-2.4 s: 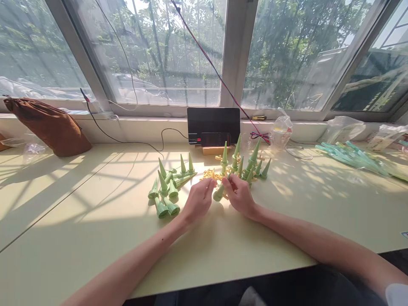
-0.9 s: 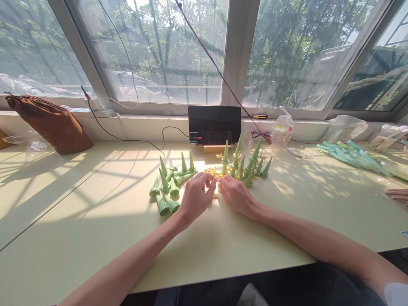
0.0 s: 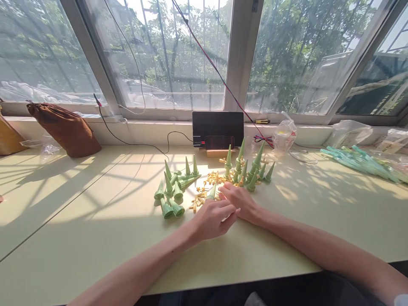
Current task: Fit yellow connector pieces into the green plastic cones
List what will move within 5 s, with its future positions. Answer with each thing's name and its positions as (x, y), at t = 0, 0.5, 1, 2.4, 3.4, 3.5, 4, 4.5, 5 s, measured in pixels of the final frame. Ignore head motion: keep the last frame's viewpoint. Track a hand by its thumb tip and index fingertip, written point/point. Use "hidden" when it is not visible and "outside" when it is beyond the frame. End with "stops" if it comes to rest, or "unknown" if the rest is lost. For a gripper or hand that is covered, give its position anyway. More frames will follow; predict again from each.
green plastic cone: (212, 193) hidden hidden hidden (210, 184) (209, 175) (208, 173) (211, 174) (212, 174)
yellow connector piece: hidden (222, 190) (219, 182) (226, 187) stops
left hand: (235, 212)/(228, 222) (225, 193)/(220, 206) (218, 183)/(217, 191) (214, 188)/(213, 194) (212, 185)/(212, 184) (212, 180)/(211, 177) (212, 178)/(210, 174) (214, 180)/(213, 176) (216, 181)/(214, 177)
right hand: (224, 197)/(226, 201) (224, 191)/(221, 194) (224, 190)/(218, 188) (230, 186)/(226, 186) (226, 187)/(224, 187) stops

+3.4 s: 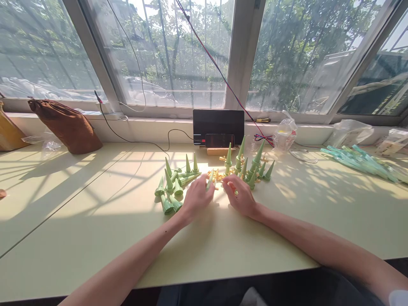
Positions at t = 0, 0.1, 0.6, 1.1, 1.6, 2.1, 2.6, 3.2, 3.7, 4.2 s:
green plastic cone: (210, 182) (209, 173) (208, 170) (211, 172) (212, 172) (213, 173) (213, 174) (215, 176) (217, 177) (214, 175)
left hand: (212, 183)/(212, 182) (211, 178)/(210, 175) (212, 175)/(210, 172) (213, 178)/(213, 174) (216, 179)/(214, 174) (217, 180)/(215, 175) (219, 181)/(218, 182) (220, 183)/(219, 184) (221, 184)/(220, 187) (219, 182)/(219, 183)
right hand: (226, 185)/(223, 185) (226, 184)/(224, 184) (226, 185)/(224, 185) (227, 183)/(223, 183) (226, 184)/(222, 184) (223, 186)/(221, 186) (224, 185)/(223, 185) (225, 183)/(228, 191) (226, 182)/(230, 195) (224, 186)/(231, 195)

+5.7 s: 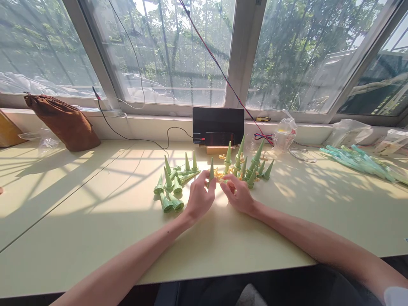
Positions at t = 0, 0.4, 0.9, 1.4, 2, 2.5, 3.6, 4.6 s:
right hand: (222, 185)/(222, 182) (224, 182)/(232, 194) (222, 185)/(225, 191) (221, 184)/(221, 183) (223, 183)/(229, 193) (223, 185)/(227, 193) (224, 184)/(226, 193) (223, 184)/(223, 188)

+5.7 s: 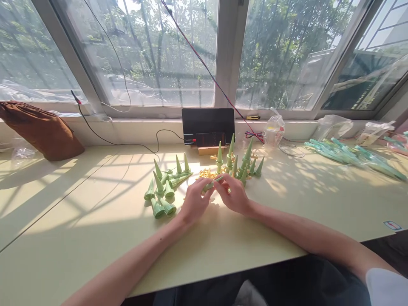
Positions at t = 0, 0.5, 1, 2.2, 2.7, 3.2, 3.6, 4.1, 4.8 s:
green plastic cone: (212, 184) (238, 163) (247, 158) (244, 172) (245, 171) (244, 167) stops
long green cone with yellow connectors: (247, 157) (247, 157) (247, 157) (247, 157) (247, 157) (247, 157) (270, 191) (264, 194) (258, 196)
left hand: (214, 187)/(219, 185) (213, 182)/(213, 179) (211, 181)/(212, 182) (216, 187)/(216, 189) (216, 187)/(216, 189) (215, 186)/(216, 188) (216, 188)/(216, 189) stops
right hand: (217, 184)/(216, 185) (246, 151)/(247, 159) (250, 148)/(257, 154) (248, 158)/(251, 162) (244, 163)/(247, 162) (262, 190)/(266, 183) (255, 186)/(258, 183) (250, 185)/(256, 183) (255, 182)/(269, 183)

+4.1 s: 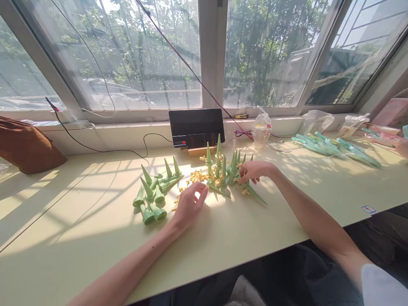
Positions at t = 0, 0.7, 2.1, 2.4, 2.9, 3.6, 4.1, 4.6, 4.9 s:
green plastic cone: (169, 183) (169, 183) hidden hidden (200, 184) (209, 196) (211, 195) (212, 197) (213, 197)
left hand: (207, 189)/(208, 191) (208, 190)/(210, 193) (173, 190)/(180, 186) (173, 190)/(181, 187) (203, 186)/(204, 183) (215, 204)/(220, 202) (215, 205)/(213, 206) (215, 206)/(216, 213) (217, 206)/(217, 213)
right hand: (241, 183)/(247, 182) (245, 180)/(258, 181) (202, 199)/(201, 199) (203, 199)/(201, 199) (206, 184)/(204, 185) (209, 184)/(212, 190) (216, 184)/(216, 192) stops

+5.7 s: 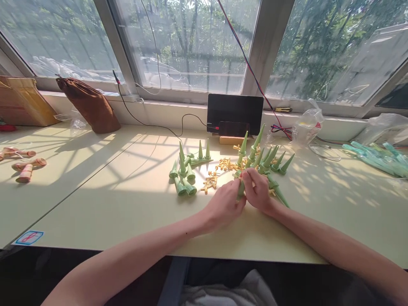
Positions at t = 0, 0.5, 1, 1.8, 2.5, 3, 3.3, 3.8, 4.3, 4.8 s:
green plastic cone: (242, 188) (235, 175) (229, 164) (215, 151) (220, 154) (228, 161) (231, 162) stops
yellow connector piece: hidden hidden hidden hidden (229, 181) (235, 167) stops
left hand: (243, 198)/(242, 195) (243, 187)/(238, 187) (241, 174)/(237, 177) (230, 155)/(223, 164) (234, 161)/(229, 168) (232, 164)/(228, 174) (235, 167)/(233, 174) (234, 164)/(235, 173) (229, 161)/(232, 169) (231, 162)/(232, 169)
right hand: (245, 174)/(244, 183) (247, 171)/(242, 174) (242, 170)/(240, 174) (224, 191)/(215, 191) (231, 187)/(230, 187) (237, 175)/(239, 170) (238, 173)/(239, 168) (240, 174)/(234, 165) (239, 174)/(234, 170) (238, 174)/(232, 173)

